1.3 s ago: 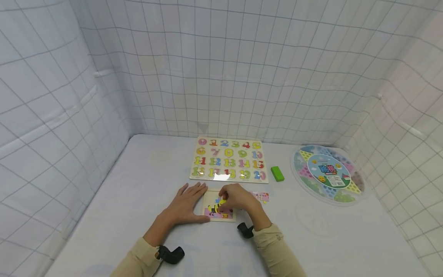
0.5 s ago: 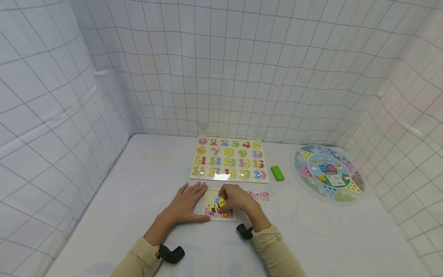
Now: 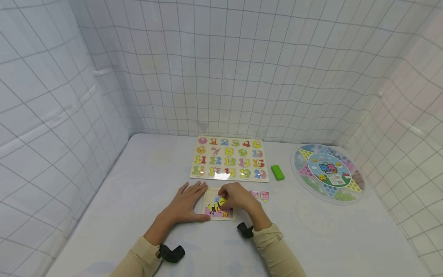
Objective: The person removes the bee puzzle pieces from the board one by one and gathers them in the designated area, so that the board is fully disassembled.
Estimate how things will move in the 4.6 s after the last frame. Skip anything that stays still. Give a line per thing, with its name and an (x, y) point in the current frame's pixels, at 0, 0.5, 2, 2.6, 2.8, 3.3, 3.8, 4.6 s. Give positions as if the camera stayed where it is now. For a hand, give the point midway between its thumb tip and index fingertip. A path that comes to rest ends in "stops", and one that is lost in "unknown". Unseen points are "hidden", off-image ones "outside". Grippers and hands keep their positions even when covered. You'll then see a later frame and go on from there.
jigsaw piece with bee body and blue wing: (219, 202) (222, 201) (242, 201) (254, 204) stops
right hand: (213, 202) (214, 202) (236, 201) (249, 204) stops

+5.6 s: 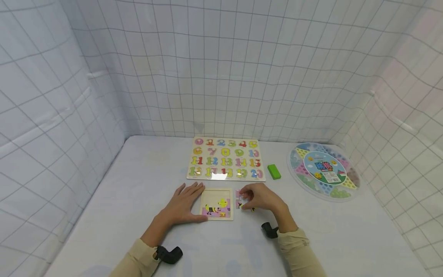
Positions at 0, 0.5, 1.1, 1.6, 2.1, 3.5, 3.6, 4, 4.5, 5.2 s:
jigsaw piece with yellow bee face: (224, 204) (224, 204) (224, 204) (224, 204) (224, 204) (224, 201) (224, 202) (227, 202) (238, 204) (258, 204)
right hand: (234, 202) (222, 204) (217, 205) (218, 206) (218, 205) (219, 203) (219, 203) (222, 203) (232, 206) (252, 205)

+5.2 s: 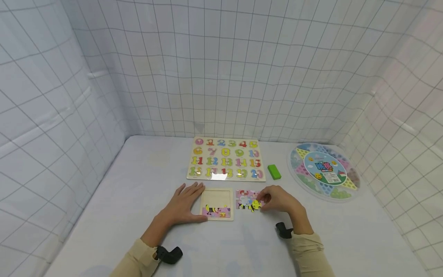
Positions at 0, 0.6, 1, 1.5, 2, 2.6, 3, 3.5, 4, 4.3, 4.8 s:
right hand: (252, 205) (256, 206) (256, 206) (254, 205) (237, 203) (207, 208) (202, 210) stops

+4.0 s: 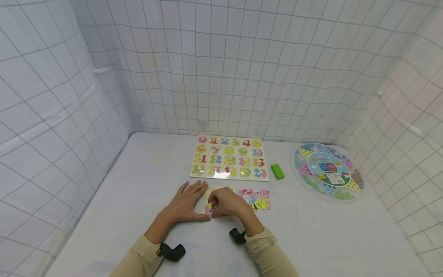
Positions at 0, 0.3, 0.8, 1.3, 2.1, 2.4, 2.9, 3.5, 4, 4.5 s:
pink corner jigsaw piece with bee tail: (209, 209) (210, 208) (212, 208) (216, 207) (242, 211) (245, 212) (243, 213) (244, 213) (244, 213) hidden
right hand: (203, 210) (204, 210) (206, 209) (211, 209) (235, 213) (239, 214) (238, 215) (237, 214) (236, 214) (227, 211)

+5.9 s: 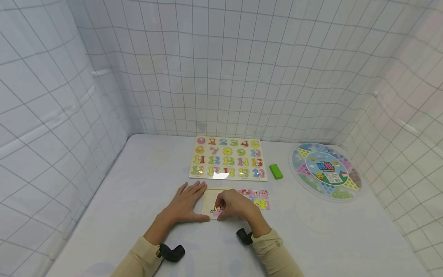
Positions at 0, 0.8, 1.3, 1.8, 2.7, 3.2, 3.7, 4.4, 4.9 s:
pink edge jigsaw piece with bee legs: (217, 212) (217, 210) (218, 208) (220, 208) (253, 212) (256, 213) (256, 213) hidden hidden
right hand: (210, 214) (210, 211) (210, 210) (213, 210) (245, 212) (248, 216) (248, 216) (237, 209) (222, 209)

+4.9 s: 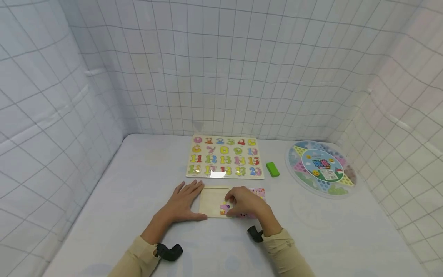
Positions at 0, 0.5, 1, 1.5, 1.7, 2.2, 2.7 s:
pink corner jigsaw piece with honey pot: (225, 209) (225, 209) (224, 209) (225, 209) (225, 208) (242, 208) (265, 213)
right hand: (220, 208) (219, 210) (219, 209) (220, 210) (220, 209) (236, 210) (259, 213)

